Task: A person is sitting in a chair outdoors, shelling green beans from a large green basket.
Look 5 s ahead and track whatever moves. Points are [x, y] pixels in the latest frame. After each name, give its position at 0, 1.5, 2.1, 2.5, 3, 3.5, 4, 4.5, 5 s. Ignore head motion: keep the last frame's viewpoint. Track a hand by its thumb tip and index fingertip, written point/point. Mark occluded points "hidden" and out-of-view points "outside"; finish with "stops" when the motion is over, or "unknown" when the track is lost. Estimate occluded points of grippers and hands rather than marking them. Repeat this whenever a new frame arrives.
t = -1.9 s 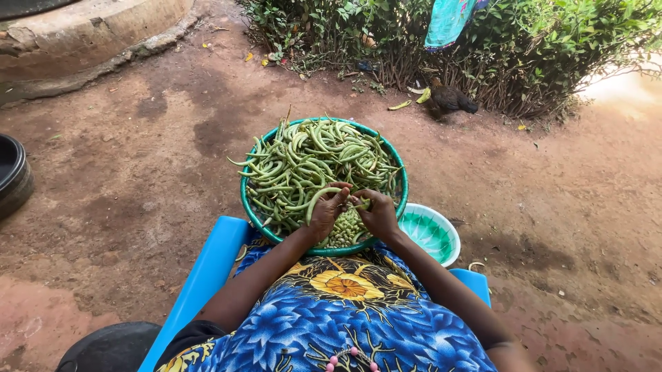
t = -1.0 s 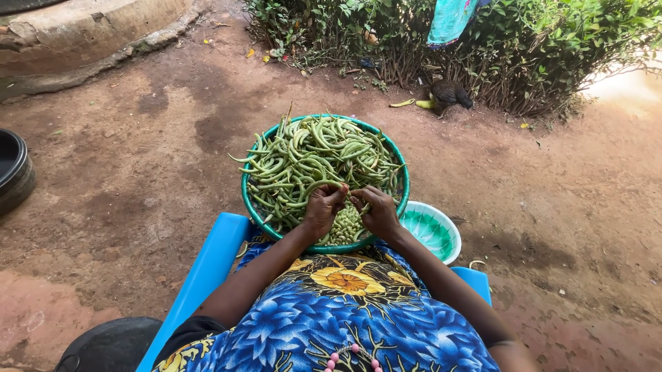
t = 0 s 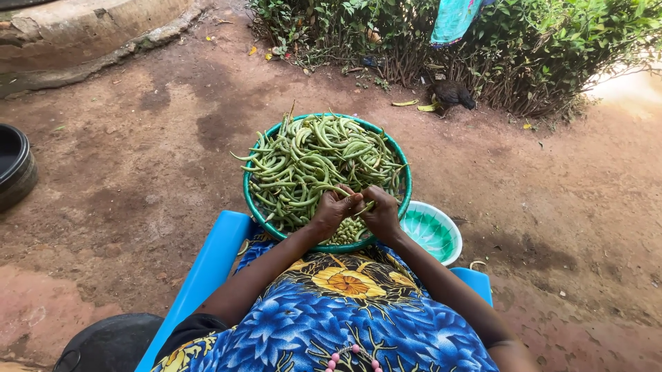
left hand: [362, 193]/[357, 196] [352, 184]/[354, 193] [362, 196]/[357, 197] [358, 195]/[358, 184] [352, 188]/[353, 192] [343, 180]/[348, 191] [356, 190]/[356, 195] [362, 195]/[366, 190] [348, 186]/[360, 185]
right hand: [358, 196]/[359, 200] [356, 199]/[357, 199] [363, 192]/[364, 200] [353, 196]/[355, 191] [356, 197]/[349, 193] [352, 200]/[351, 202] [346, 204]/[352, 207] [361, 195]/[368, 204] [354, 194]/[356, 192]

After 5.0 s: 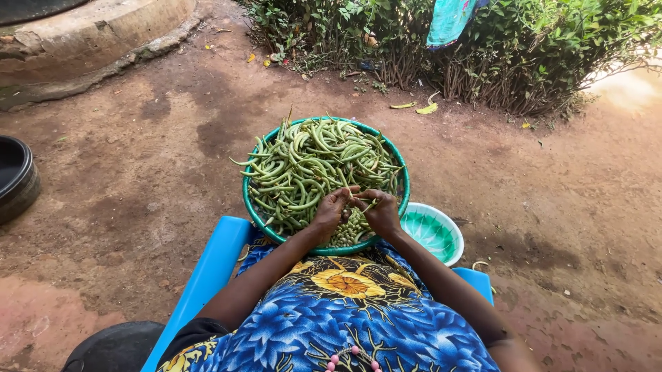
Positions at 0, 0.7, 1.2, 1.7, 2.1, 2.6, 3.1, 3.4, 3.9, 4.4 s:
left hand: [346, 188]/[358, 187] [354, 191]/[349, 198] [359, 198]/[354, 199] [353, 199]/[356, 203] [354, 188]/[357, 200] [355, 192]/[359, 205] [363, 200]/[359, 209] [350, 200]/[352, 205] [353, 190]/[352, 199] [359, 202]/[354, 203]

